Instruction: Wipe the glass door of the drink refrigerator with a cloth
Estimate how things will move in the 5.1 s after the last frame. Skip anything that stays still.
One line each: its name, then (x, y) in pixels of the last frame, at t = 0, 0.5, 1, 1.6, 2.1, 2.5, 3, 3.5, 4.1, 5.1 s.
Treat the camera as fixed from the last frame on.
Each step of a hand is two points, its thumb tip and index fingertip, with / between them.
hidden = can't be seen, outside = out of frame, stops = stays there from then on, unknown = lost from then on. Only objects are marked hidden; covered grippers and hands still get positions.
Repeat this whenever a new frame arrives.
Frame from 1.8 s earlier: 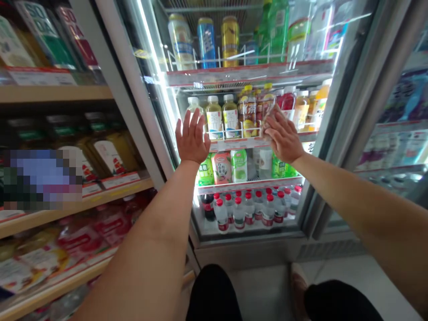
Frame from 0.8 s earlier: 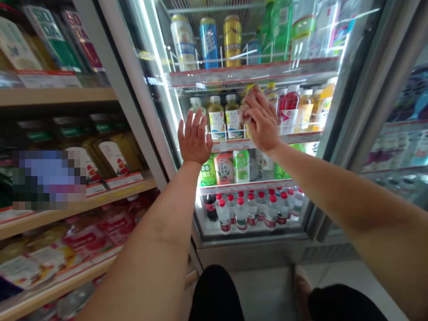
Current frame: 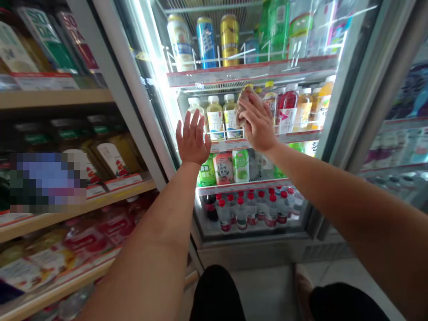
small beige cloth: (245, 105) (224, 137) (244, 99) (254, 105) (274, 122) (303, 90) (313, 112) (307, 91) (263, 119) (244, 107)
right hand: (245, 123)/(234, 121) (227, 150)/(216, 149) (244, 119)/(232, 115) (256, 122)/(246, 121) (273, 138)/(264, 131) (299, 106)/(291, 99) (305, 123)/(303, 114) (297, 102)/(293, 92) (263, 134)/(254, 132) (245, 125)/(232, 124)

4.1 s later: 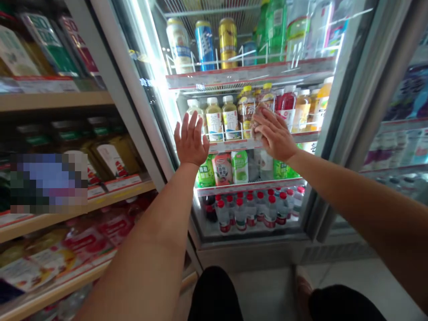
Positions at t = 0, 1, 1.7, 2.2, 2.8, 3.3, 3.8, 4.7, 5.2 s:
small beige cloth: (261, 120) (241, 109) (238, 107) (231, 129) (244, 94) (251, 114) (275, 99) (266, 91) (249, 116)
right hand: (261, 135)/(251, 133) (242, 126)/(230, 125) (239, 124)/(228, 122) (233, 143)/(224, 142) (246, 113)/(235, 110) (251, 130)/(242, 127) (272, 114)/(265, 109) (262, 107)/(255, 106) (252, 132)/(241, 130)

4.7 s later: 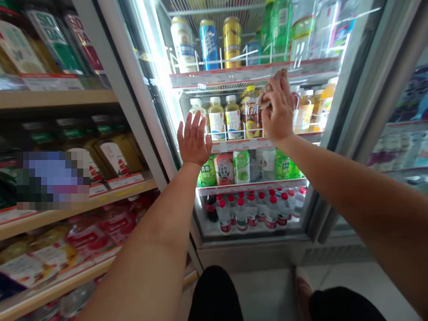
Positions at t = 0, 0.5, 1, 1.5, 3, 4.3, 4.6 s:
small beige cloth: (271, 91) (253, 116) (246, 95) (242, 116) (225, 128) (221, 151) (237, 129)
right hand: (266, 107)/(259, 106) (256, 132)/(244, 130) (246, 114)/(235, 110) (244, 132)/(234, 131) (228, 139)/(218, 141) (224, 162)/(215, 162) (240, 139)/(231, 139)

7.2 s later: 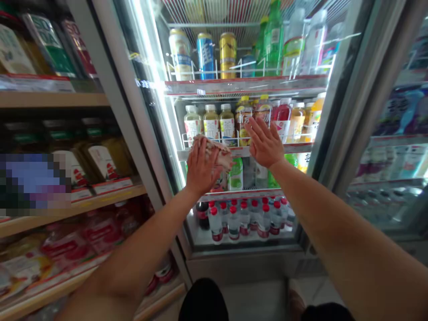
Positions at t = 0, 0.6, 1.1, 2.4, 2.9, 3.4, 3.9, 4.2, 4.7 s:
small beige cloth: (214, 153) (233, 155) (200, 126) (219, 130) (207, 126) (202, 117) (201, 111) (212, 128) (215, 119)
left hand: (219, 163)/(218, 145) (237, 163)/(248, 160) (208, 136)/(210, 122) (220, 142)/(231, 131) (207, 137)/(217, 121) (205, 130)/(212, 112) (205, 127)/(213, 107) (219, 144)/(225, 127) (218, 124)/(228, 118)

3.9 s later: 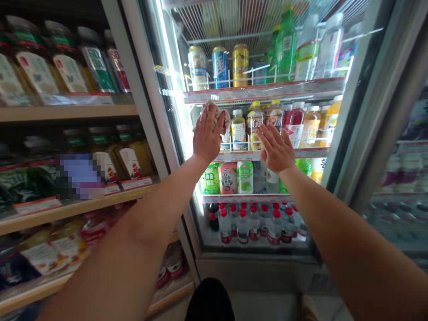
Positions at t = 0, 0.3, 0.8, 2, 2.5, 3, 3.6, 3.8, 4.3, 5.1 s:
small beige cloth: (214, 118) (224, 133) (227, 125) (240, 119) (225, 110) (227, 121) (255, 156) (264, 136) (272, 153) (261, 139)
left hand: (217, 132)/(225, 114) (230, 148)/(237, 132) (229, 129)/(239, 123) (240, 127)/(251, 114) (228, 120)/(232, 102) (231, 133)/(237, 116) (258, 164)/(270, 153) (267, 149)/(278, 133) (272, 161)/(286, 152) (264, 152)/(275, 136)
right hand: (262, 148)/(255, 130) (262, 148)/(255, 130) (262, 148)/(255, 130) (262, 148)/(255, 131) (262, 148)/(255, 130) (283, 150)/(283, 132) (293, 147)/(300, 127) stops

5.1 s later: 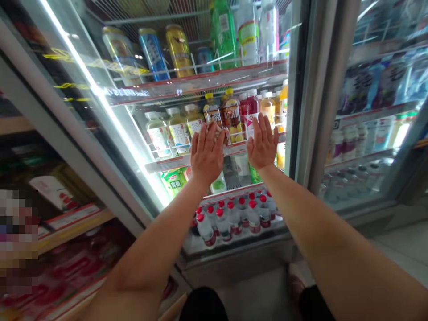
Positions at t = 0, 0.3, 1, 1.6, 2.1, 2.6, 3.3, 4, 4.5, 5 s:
small beige cloth: (214, 137) (229, 168) (208, 172) (199, 185) (173, 187) (149, 178) (156, 179) (187, 179) (167, 180) (166, 178)
left hand: (221, 151)/(228, 132) (233, 176)/(244, 165) (210, 180)/(219, 167) (201, 190)/(208, 180) (181, 191)/(178, 178) (162, 182)/(146, 167) (166, 184)/(154, 169) (188, 182)/(189, 166) (168, 185)/(173, 171) (169, 185)/(175, 172)

